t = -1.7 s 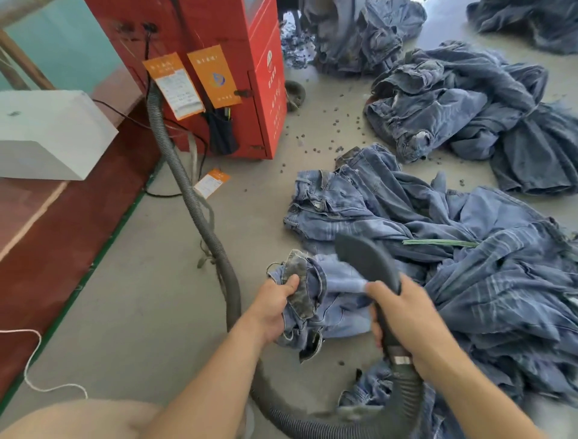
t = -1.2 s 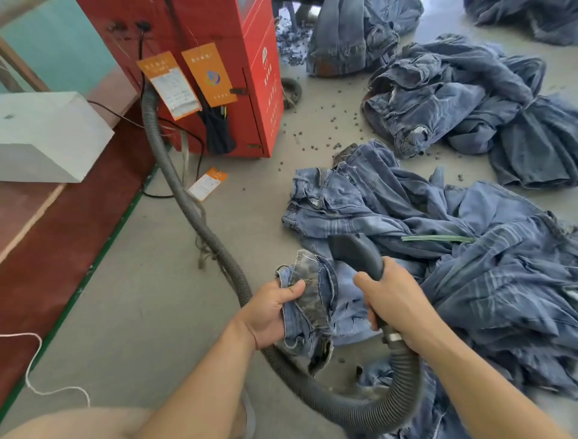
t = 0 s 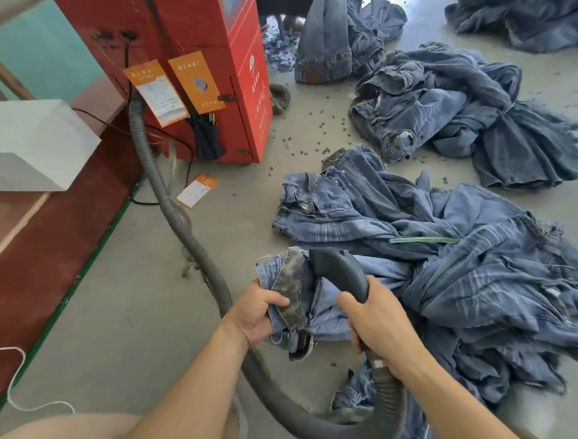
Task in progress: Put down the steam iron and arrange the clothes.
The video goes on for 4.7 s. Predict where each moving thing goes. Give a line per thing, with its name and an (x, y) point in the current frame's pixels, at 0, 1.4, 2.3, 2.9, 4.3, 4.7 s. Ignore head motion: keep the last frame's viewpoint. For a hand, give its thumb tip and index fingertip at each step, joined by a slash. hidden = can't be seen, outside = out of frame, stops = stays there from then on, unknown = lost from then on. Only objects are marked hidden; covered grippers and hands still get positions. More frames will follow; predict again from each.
black handheld steam iron nozzle with ribbed hose: (346, 273) (357, 289) (342, 287) (359, 258) (387, 301) (372, 315)
blue jeans with camouflage pocket flaps: (312, 300) (312, 300) (310, 302) (323, 305) (328, 303) (318, 292)
left hand: (292, 306)/(307, 279) (300, 276)/(303, 275) (291, 273)/(308, 274) (297, 284)/(315, 287) (294, 274)/(299, 278) (295, 266)/(301, 278)
right hand: (342, 297)/(349, 300) (353, 321)/(362, 320) (342, 313)/(355, 312) (353, 276)/(363, 278) (377, 325)/(384, 328) (367, 340)/(375, 341)

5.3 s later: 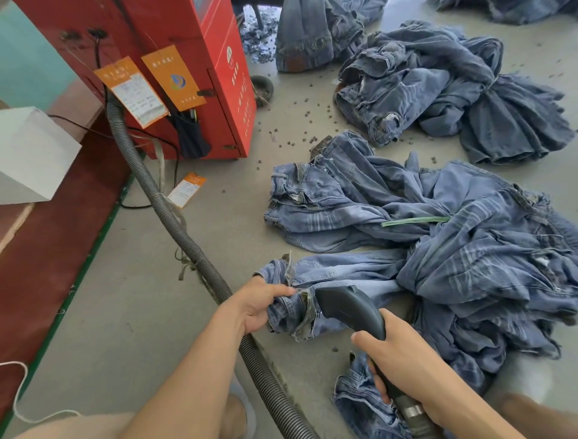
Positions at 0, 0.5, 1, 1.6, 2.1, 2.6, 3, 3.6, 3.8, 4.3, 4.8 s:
black handheld steam iron nozzle with ribbed hose: (357, 310) (342, 301) (338, 284) (334, 276) (333, 284) (375, 267) (353, 289) (351, 253) (384, 223) (359, 265) (336, 261)
blue jeans with camouflage pocket flaps: (312, 290) (311, 269) (300, 287) (298, 289) (295, 292) (314, 279) (305, 273) (308, 278) (322, 278) (311, 290) (297, 279)
left hand: (293, 296)/(298, 285) (295, 276)/(307, 269) (258, 239)/(308, 249) (248, 236)/(311, 246) (267, 234)/(301, 246) (274, 239)/(292, 244) (294, 239)/(302, 248) (282, 235)/(316, 253) (279, 241)/(314, 257) (276, 250)/(307, 264) (259, 249)/(294, 254)
right hand: (356, 340)/(365, 340) (341, 327)/(351, 325) (335, 311)/(344, 312) (330, 308)/(339, 306) (328, 320)/(339, 319) (369, 296)/(378, 300) (347, 320)/(357, 319) (350, 274)/(355, 278) (375, 246)/(382, 252) (352, 289)/(358, 291) (335, 282)/(341, 286)

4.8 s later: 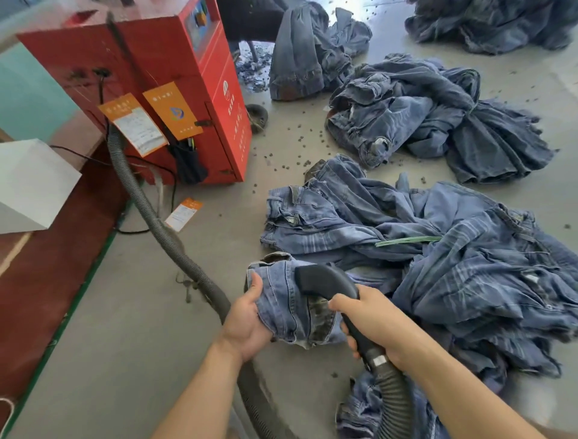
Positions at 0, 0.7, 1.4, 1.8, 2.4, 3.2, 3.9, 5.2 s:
black handheld steam iron nozzle with ribbed hose: (331, 284) (371, 267) (319, 324) (377, 307) (383, 305) (384, 309) (341, 292) (340, 291)
blue jeans with camouflage pocket flaps: (294, 303) (308, 297) (307, 290) (321, 314) (319, 317) (320, 312) (310, 319) (313, 317)
left hand: (255, 274)/(289, 277) (250, 267)/(292, 267) (245, 274)/(280, 277) (301, 271)/(321, 290) (308, 286)/(305, 301) (287, 288)/(304, 295) (290, 286)/(320, 296) (301, 276)/(325, 290)
right hand: (330, 306)/(336, 310) (366, 294)/(372, 297) (319, 350)/(331, 351) (372, 332)/(377, 334) (370, 333)/(380, 333) (378, 338)/(383, 335) (340, 320)/(349, 318) (340, 319)/(353, 316)

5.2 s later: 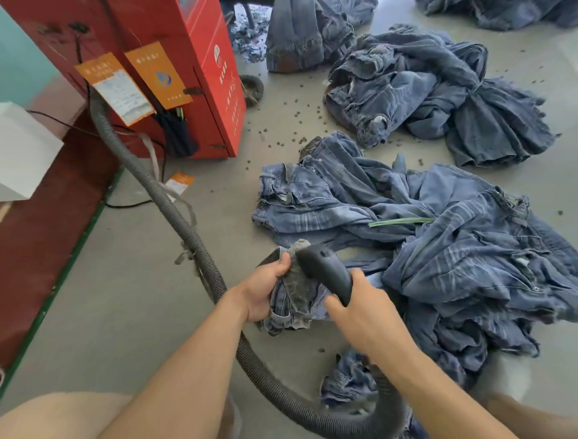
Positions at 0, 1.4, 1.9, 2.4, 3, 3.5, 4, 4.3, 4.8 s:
black handheld steam iron nozzle with ribbed hose: (329, 269) (366, 263) (349, 245) (332, 263) (349, 252) (331, 282) (321, 268) (390, 250) (396, 276)
blue jeans with camouflage pocket flaps: (301, 294) (309, 291) (309, 292) (306, 290) (308, 289) (293, 284) (295, 289) (298, 271) (302, 273)
left hand: (290, 253)/(314, 268) (298, 252)/(296, 260) (295, 256)/(311, 267) (290, 254)/(301, 261) (291, 253)/(301, 252) (278, 250)/(299, 261) (274, 252)/(298, 264) (242, 234)/(266, 237) (285, 243)/(293, 243)
right hand: (327, 296)/(341, 293) (362, 294)/(371, 297) (341, 263)/(353, 266) (331, 286)/(342, 285) (342, 275)/(352, 278) (330, 310)/(341, 310) (318, 288)/(329, 288) (380, 274)/(387, 280) (385, 300)/(396, 307)

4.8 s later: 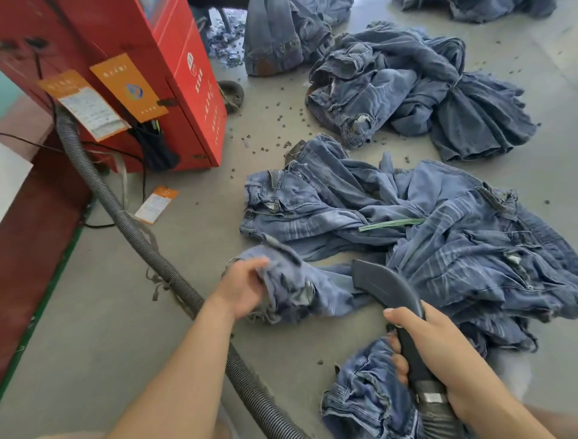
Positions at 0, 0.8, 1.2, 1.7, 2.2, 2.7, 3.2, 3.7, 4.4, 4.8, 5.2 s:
black handheld steam iron nozzle with ribbed hose: (391, 289) (401, 284) (377, 293) (343, 308) (349, 297) (353, 298) (333, 299) (348, 275) (359, 294) (372, 319) (386, 307)
blue jeans with camouflage pocket flaps: (294, 288) (295, 285) (291, 294) (288, 291) (291, 282) (294, 279) (292, 279) (299, 284) (297, 300) (294, 307) (307, 302)
left hand: (274, 258)/(282, 256) (266, 269)/(275, 265) (287, 281)/(293, 289) (266, 258)/(279, 257) (275, 256)/(290, 251) (290, 254)/(313, 260) (294, 262)/(303, 264) (279, 257)/(300, 260) (291, 265)/(294, 264) (292, 283)/(289, 284) (301, 276)/(309, 278)
right hand: (381, 315)/(393, 321) (389, 309)/(399, 315) (369, 319)/(378, 323) (335, 339)/(345, 336) (342, 330)/(353, 328) (350, 332)/(359, 331) (331, 324)/(338, 319) (343, 299)/(352, 300) (353, 321)/(360, 323) (364, 342)/(373, 344) (376, 331)/(382, 336)

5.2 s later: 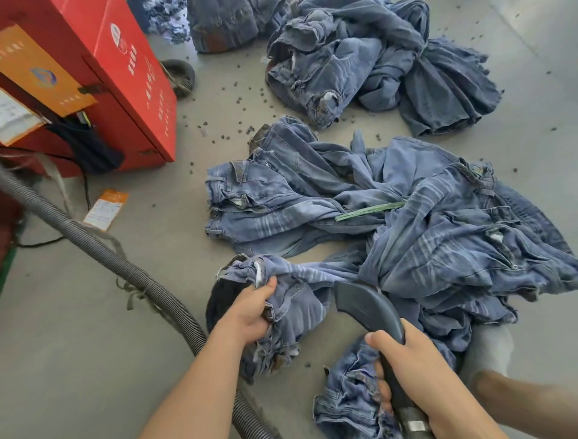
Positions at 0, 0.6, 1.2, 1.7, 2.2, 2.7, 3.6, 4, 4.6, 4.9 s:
black handheld steam iron nozzle with ribbed hose: (373, 310) (356, 298) (349, 274) (373, 314) (373, 307) (305, 319) (348, 333) (357, 284) (302, 299) (298, 295)
blue jeans with camouflage pocket flaps: (287, 308) (294, 300) (284, 293) (273, 308) (280, 293) (276, 318) (276, 308) (272, 307) (268, 319) (269, 320)
left hand: (277, 280)/(287, 280) (271, 265)/(302, 272) (250, 252)/(291, 268) (271, 363)/(259, 362) (260, 292)/(272, 277) (264, 283)/(288, 282) (264, 301)/(275, 304) (259, 308)/(260, 298) (271, 328)/(276, 308) (268, 328)/(274, 322)
right hand: (365, 340)/(372, 343) (347, 324)/(354, 326) (340, 294)/(349, 298) (364, 343)/(374, 347) (365, 342)/(372, 342) (302, 350)/(320, 350) (342, 364)/(349, 366) (340, 301)/(348, 306) (298, 330)/(312, 328) (294, 323)/(308, 317)

